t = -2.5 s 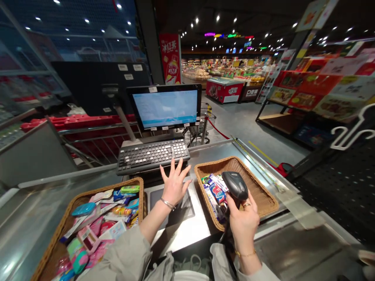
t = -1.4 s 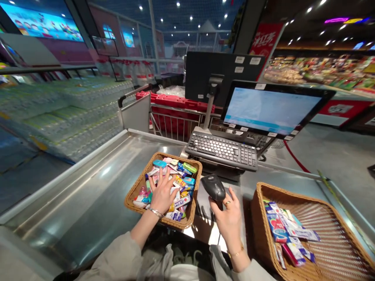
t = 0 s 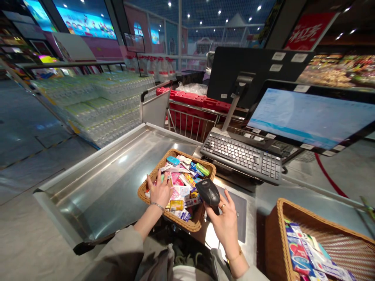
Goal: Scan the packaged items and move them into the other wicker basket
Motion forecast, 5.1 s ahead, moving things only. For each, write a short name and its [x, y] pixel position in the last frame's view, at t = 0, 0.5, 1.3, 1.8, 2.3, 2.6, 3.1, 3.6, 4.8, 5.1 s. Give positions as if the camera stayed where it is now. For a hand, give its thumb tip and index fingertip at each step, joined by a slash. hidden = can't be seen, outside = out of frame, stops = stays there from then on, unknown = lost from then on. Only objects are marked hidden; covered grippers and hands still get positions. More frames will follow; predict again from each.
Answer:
black handheld barcode scanner: [208, 193] [216, 192] [219, 193] [219, 194] [223, 195] [226, 196] [235, 202] [244, 209] [250, 214] [250, 214]
long pink and brown candy pack: hidden [175, 188] [187, 189] [187, 192] [191, 184] [197, 181] [210, 179] [223, 181] [231, 183] [231, 183]
left hand: [172, 187]/[172, 183] [175, 189]/[181, 185] [178, 192]/[182, 185] [180, 194]/[183, 184] [184, 188]/[184, 181] [190, 185]/[189, 177] [204, 184]/[203, 176] [216, 185]/[217, 177] [226, 187]/[229, 177] [226, 187]/[228, 177]
right hand: [207, 204]/[208, 196] [215, 203]/[216, 196] [218, 205]/[219, 198] [219, 206]/[219, 199] [223, 209]/[223, 199] [226, 210]/[226, 201] [237, 218]/[236, 204] [247, 227]/[247, 212] [254, 234]/[253, 217] [255, 235]/[253, 217]

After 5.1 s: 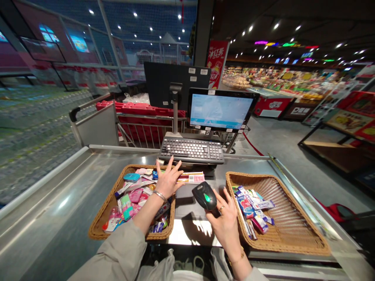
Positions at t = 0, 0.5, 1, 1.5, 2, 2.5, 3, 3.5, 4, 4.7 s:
black handheld barcode scanner: [205, 196] [215, 196] [236, 197] [258, 201] [286, 211] [302, 216] [258, 194] [220, 186] [193, 189] [181, 193]
long pink and brown candy pack: [190, 177] [197, 177] [212, 178] [226, 179] [239, 186] [254, 195] stops
left hand: [185, 182]/[185, 173] [192, 181]/[193, 171] [208, 180]/[208, 170] [223, 181]/[223, 171] [238, 185]/[239, 176] [252, 183]/[254, 173] [223, 180]/[223, 169] [193, 185]/[192, 173] [163, 197]/[160, 184] [147, 211]/[146, 198]
right hand: [211, 211]/[207, 198] [218, 210]/[217, 198] [237, 211]/[237, 201] [256, 213]/[258, 205] [281, 220]/[281, 218] [293, 222]/[295, 226] [254, 203]/[257, 203] [219, 198]/[221, 192] [194, 199]/[195, 193] [183, 204]/[183, 198]

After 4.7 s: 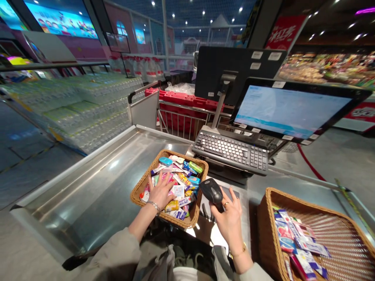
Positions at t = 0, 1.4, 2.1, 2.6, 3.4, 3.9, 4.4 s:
black handheld barcode scanner: [212, 191] [212, 191] [214, 191] [214, 192] [225, 195] [231, 198] [235, 201]
yellow candy pack: [172, 206] [173, 205] [179, 186] [176, 190] [201, 186] [220, 185] [228, 184]
left hand: [175, 195]/[175, 183] [166, 210]/[164, 203] [174, 187]/[173, 181] [172, 193]/[175, 184] [187, 181]/[194, 175] [201, 179]/[211, 173] [208, 179]/[217, 173]
right hand: [212, 203]/[212, 197] [212, 203]/[213, 195] [215, 204]/[215, 198] [216, 204]/[214, 197] [227, 208]/[227, 199] [235, 214]/[234, 202] [240, 218]/[238, 204]

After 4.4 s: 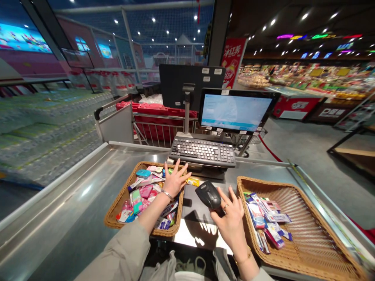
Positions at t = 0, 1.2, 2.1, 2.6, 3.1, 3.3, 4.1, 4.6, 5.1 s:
black handheld barcode scanner: [209, 196] [208, 198] [230, 197] [245, 202] [259, 207] [264, 209] [316, 237] [320, 239] [258, 204]
yellow candy pack: [193, 181] [195, 181] [207, 180] [218, 183] [226, 185] [230, 186] [255, 200] [270, 224] [292, 257]
left hand: [186, 182]/[193, 174] [187, 181]/[195, 173] [202, 180]/[208, 173] [215, 184]/[220, 178] [227, 187]/[229, 181] [233, 189]/[233, 184] [263, 204]/[264, 197] [262, 203]/[260, 184] [217, 200]/[214, 177]
right hand: [214, 210]/[212, 198] [214, 212]/[210, 199] [233, 213]/[232, 200] [249, 217]/[248, 206] [259, 222]/[262, 211] [264, 225]/[265, 214] [306, 247]/[310, 245] [310, 246]/[314, 246] [254, 215]/[256, 209]

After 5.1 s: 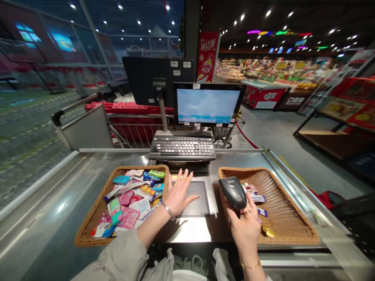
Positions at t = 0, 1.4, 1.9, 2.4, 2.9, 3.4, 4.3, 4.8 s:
black handheld barcode scanner: [233, 193] [179, 194] [178, 194] stops
white and purple candy stick pack: [153, 213] [153, 213] [150, 210] [146, 208] [142, 205] [141, 200] [150, 213] [150, 214]
left hand: [197, 196]/[193, 173] [140, 223]/[136, 203] [159, 212]/[157, 202] [158, 210]/[159, 203] [138, 193]/[135, 196] [131, 200]/[130, 196] [143, 218]/[146, 207] [141, 217]/[145, 213]
right hand: [229, 204]/[232, 197] [180, 208]/[182, 197] [179, 207]/[180, 197] [179, 206]/[180, 196] [177, 206]/[178, 196] [178, 206]/[179, 196] stops

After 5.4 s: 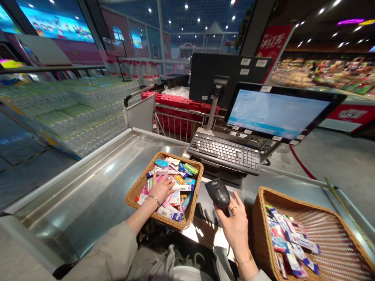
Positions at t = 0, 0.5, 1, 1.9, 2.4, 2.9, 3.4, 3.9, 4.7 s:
black handheld barcode scanner: [218, 193] [220, 193] [224, 194] [234, 197] [237, 199] [239, 201] [240, 200] [254, 203] [294, 222]
white and purple candy stick pack: [181, 187] [181, 188] [187, 173] [213, 171] [220, 172] [221, 173] [226, 173] [232, 173] [258, 184]
left hand: [175, 190]/[177, 187] [175, 189]/[176, 187] [180, 179]/[180, 175] [205, 174]/[206, 170] [211, 174]/[212, 171] [212, 174]/[214, 171] unknown
right hand: [218, 206]/[219, 197] [220, 206]/[221, 197] [226, 208]/[227, 196] [236, 212]/[236, 200] [241, 215]/[240, 203] [243, 217]/[241, 204] [242, 216]/[242, 204] [253, 219]/[255, 207] [289, 237]/[298, 227]

